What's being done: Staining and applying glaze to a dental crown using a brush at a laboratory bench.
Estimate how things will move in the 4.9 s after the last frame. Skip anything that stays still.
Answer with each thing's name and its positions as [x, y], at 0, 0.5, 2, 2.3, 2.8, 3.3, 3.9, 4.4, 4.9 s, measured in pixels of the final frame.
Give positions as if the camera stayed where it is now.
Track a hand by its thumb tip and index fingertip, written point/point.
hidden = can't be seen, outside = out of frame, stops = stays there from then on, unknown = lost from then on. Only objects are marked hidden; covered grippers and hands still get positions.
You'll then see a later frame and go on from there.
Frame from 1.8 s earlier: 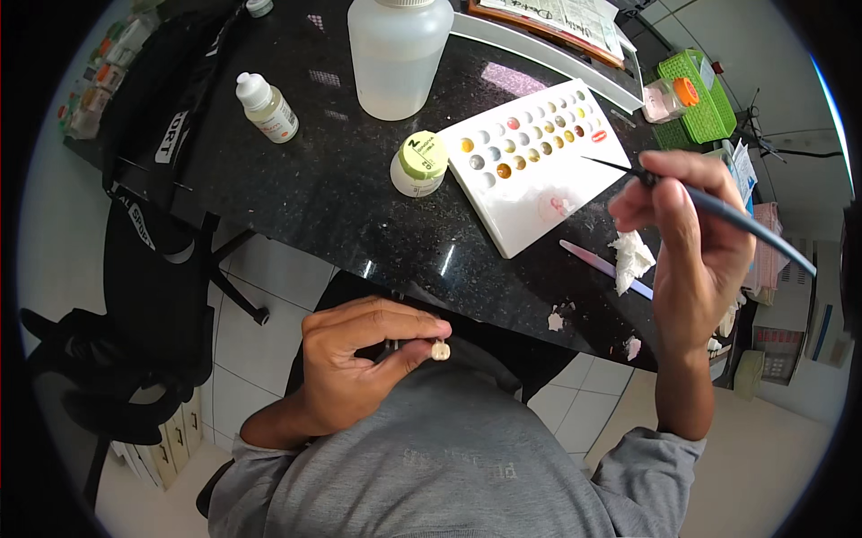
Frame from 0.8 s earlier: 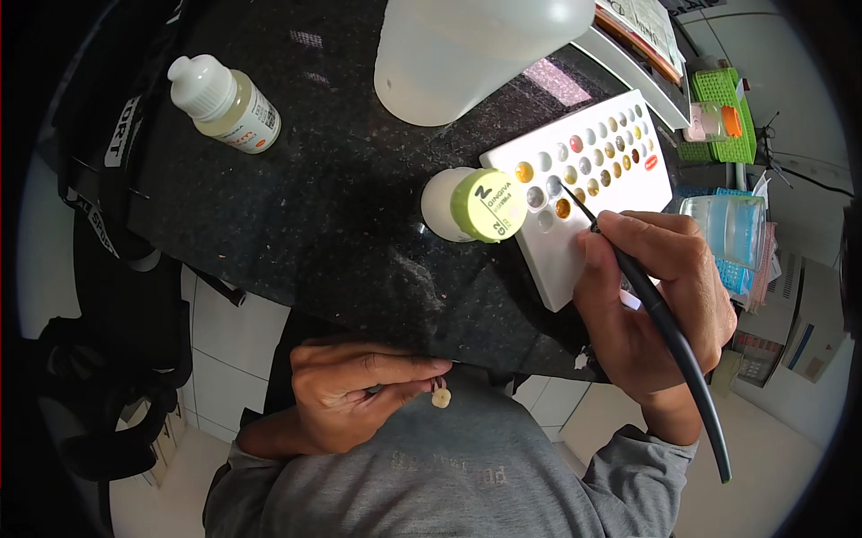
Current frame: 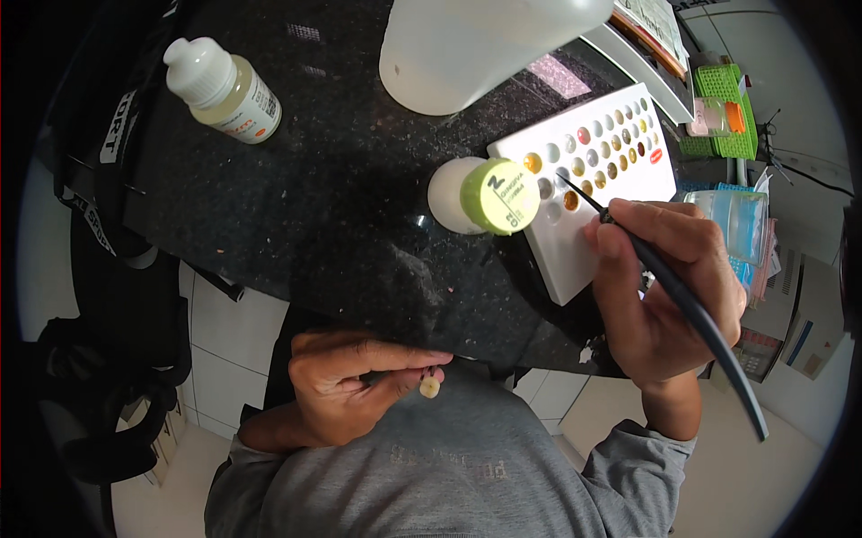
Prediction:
fine brush with dark blue-grey handle: [673, 285] [606, 431] [564, 428] [565, 426] [565, 425] [563, 429] [566, 424] [570, 428] [558, 430]
ivory dental crown on metal tweezers: [430, 386] [454, 350] hidden hidden [457, 356] stops
left hand: [431, 360]/[430, 355] [463, 356]/[475, 338] unknown
right hand: [612, 224]/[632, 203] [576, 435]/[624, 397] [524, 424]/[560, 397] [523, 422]/[561, 397] [521, 423]/[562, 396] [524, 425]/[560, 404] [525, 422]/[563, 396] [526, 423]/[562, 402] [517, 422]/[553, 407]

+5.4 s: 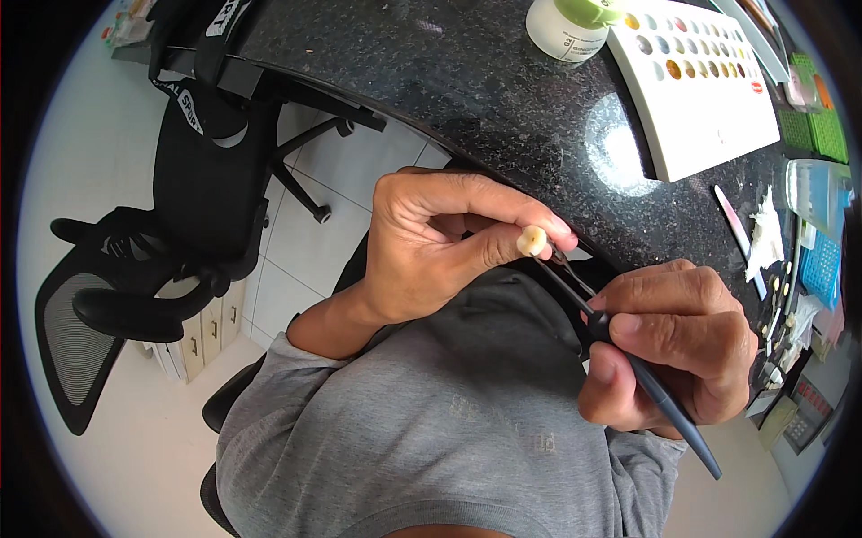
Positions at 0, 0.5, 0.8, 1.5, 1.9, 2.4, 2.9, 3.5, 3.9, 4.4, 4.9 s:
fine brush with dark blue-grey handle: [636, 363] [633, 368] [636, 364] [634, 362] [675, 369] hidden hidden hidden hidden [664, 351] [640, 332]
ivory dental crown on metal tweezers: [532, 241] [521, 239] [519, 237] [513, 243] [531, 236] [507, 254] [495, 251] [500, 252] [530, 231] [531, 210] [521, 210]
left hand: [544, 237]/[551, 227] [541, 243]/[548, 228] [546, 242]/[539, 225] [537, 247]/[543, 226] [542, 241]/[556, 223] [498, 235]/[513, 209] [469, 231]/[482, 184] [470, 233]/[483, 186] [478, 210]/[500, 172] [478, 189]/[498, 156] [473, 186]/[488, 144]
right hand: [591, 339]/[637, 323] [590, 339]/[636, 324] [592, 335]/[639, 319] [588, 332]/[633, 316] [627, 359]/[680, 320] [831, 164]/[817, 139] [730, 43]/[723, 42] [719, 60]/[715, 50] unknown

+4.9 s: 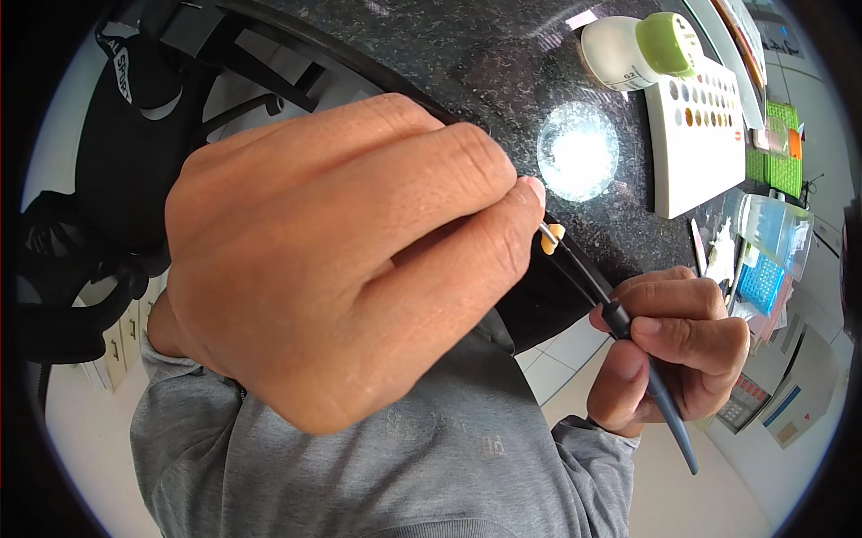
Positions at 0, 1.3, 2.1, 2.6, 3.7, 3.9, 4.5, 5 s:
fine brush with dark blue-grey handle: [641, 354] [641, 358] [671, 354] [822, 231] [783, 153] [817, 177] [652, 377] [638, 365]
ivory dental crown on metal tweezers: [552, 238] [560, 232] [554, 224] [466, 251] [436, 305] [488, 283] [532, 234] [543, 230]
left hand: [492, 202]/[529, 160] [532, 217]/[565, 177] [481, 200]/[516, 179] [452, 230]/[478, 198] [437, 282]/[464, 239] [474, 262]/[513, 215] [463, 204]/[515, 189] [467, 201]/[519, 184]
right hand: [596, 327]/[649, 321] [590, 333]/[648, 329] [632, 349]/[691, 323] [807, 186]/[792, 167] [750, 134]/[735, 141] [807, 181]/[784, 165] [623, 363]/[666, 343] [600, 340]/[643, 326]

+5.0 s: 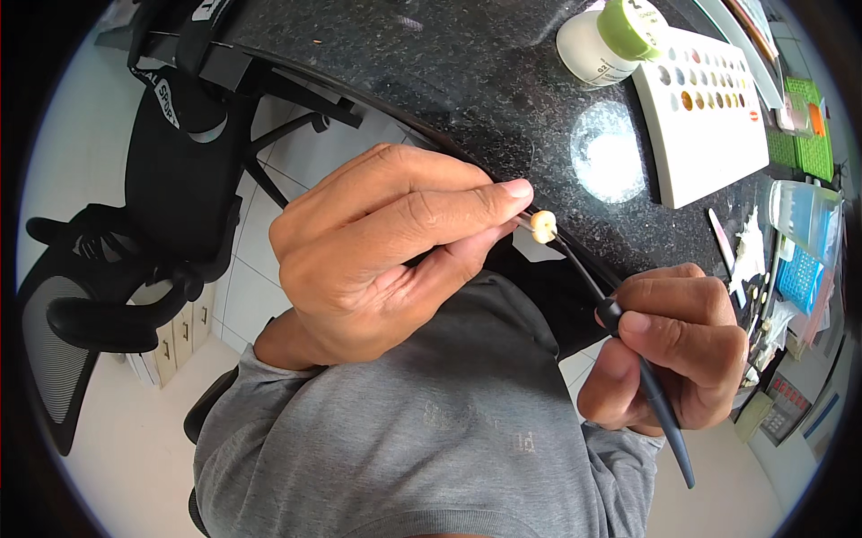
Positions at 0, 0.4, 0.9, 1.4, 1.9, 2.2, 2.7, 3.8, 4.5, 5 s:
fine brush with dark blue-grey handle: [636, 358] [630, 359] [631, 357] [632, 361] [635, 351] [624, 344] [623, 346] [820, 243] [788, 140] [793, 133]
ivory dental crown on metal tweezers: [543, 227] [536, 228] [542, 228] [541, 230] [541, 231] [541, 231] [535, 229] [500, 246] [481, 289] [485, 291]
left hand: [475, 205]/[512, 186] [476, 210]/[512, 190] [474, 209]/[516, 187] [475, 209]/[511, 188] [496, 207]/[519, 185] [494, 207]/[516, 185] [491, 206]/[516, 184] [479, 227]/[505, 198] [470, 268]/[490, 230] [465, 268]/[493, 228]
right hand: [599, 332]/[640, 317] [600, 342]/[639, 323] [599, 341]/[636, 330] [599, 346]/[637, 330] [602, 352]/[644, 341] [591, 340]/[630, 337] [592, 342]/[635, 337] [816, 239]/[797, 183] [750, 109]/[748, 120] [755, 103]/[748, 115]

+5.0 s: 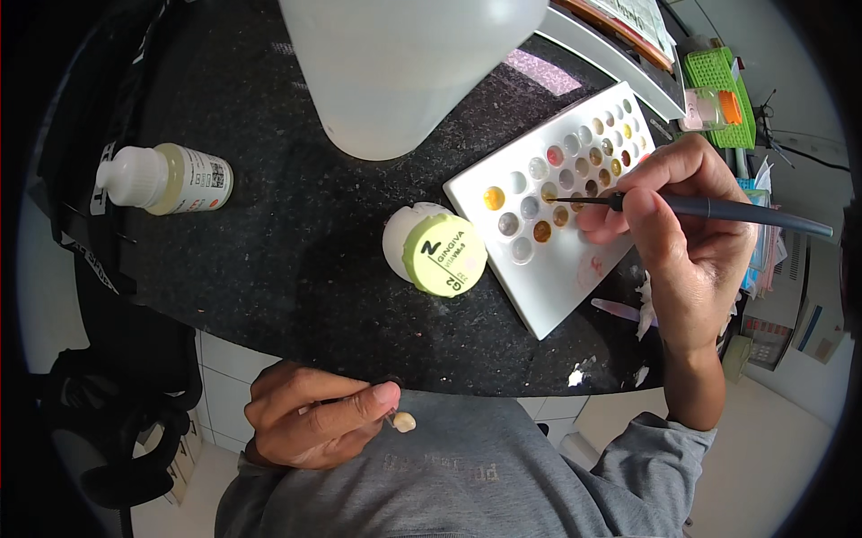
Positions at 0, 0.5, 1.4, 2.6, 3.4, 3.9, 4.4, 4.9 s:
fine brush with dark blue-grey handle: [692, 206] [690, 200] [735, 396] [614, 445] stops
ivory dental crown on metal tweezers: [404, 422] [404, 418] [507, 402] [525, 393] stops
left hand: [388, 397]/[391, 389] [389, 395]/[392, 385] [473, 388]/[492, 385] [494, 379]/[521, 383] [494, 380]/[521, 385] [486, 381]/[519, 380] unknown
right hand: [638, 192]/[632, 194] [638, 179]/[636, 187] [731, 402]/[728, 354] [590, 439]/[610, 425] stops

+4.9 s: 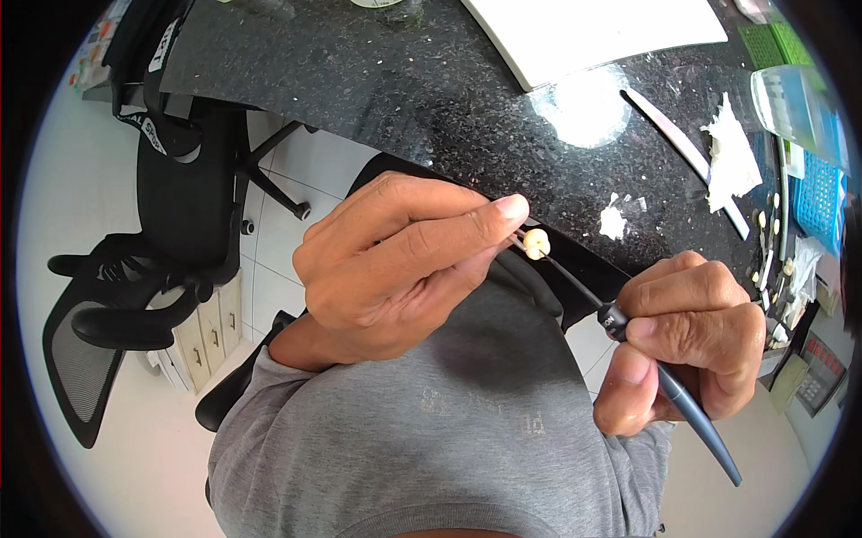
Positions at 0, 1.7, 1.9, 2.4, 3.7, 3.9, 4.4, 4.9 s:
ivory dental crown on metal tweezers: [536, 243] [534, 276] [536, 279] [540, 283] [538, 240] stops
left hand: [503, 224]/[524, 204] [495, 253]/[522, 220] [495, 264]/[527, 232] [498, 270]/[529, 241] [480, 222]/[513, 209] [501, 222]/[523, 204] stops
right hand: [624, 345]/[651, 322] outside outside outside [622, 348]/[668, 329] [621, 336]/[661, 322] [607, 331]/[651, 317] [617, 337]/[656, 324]

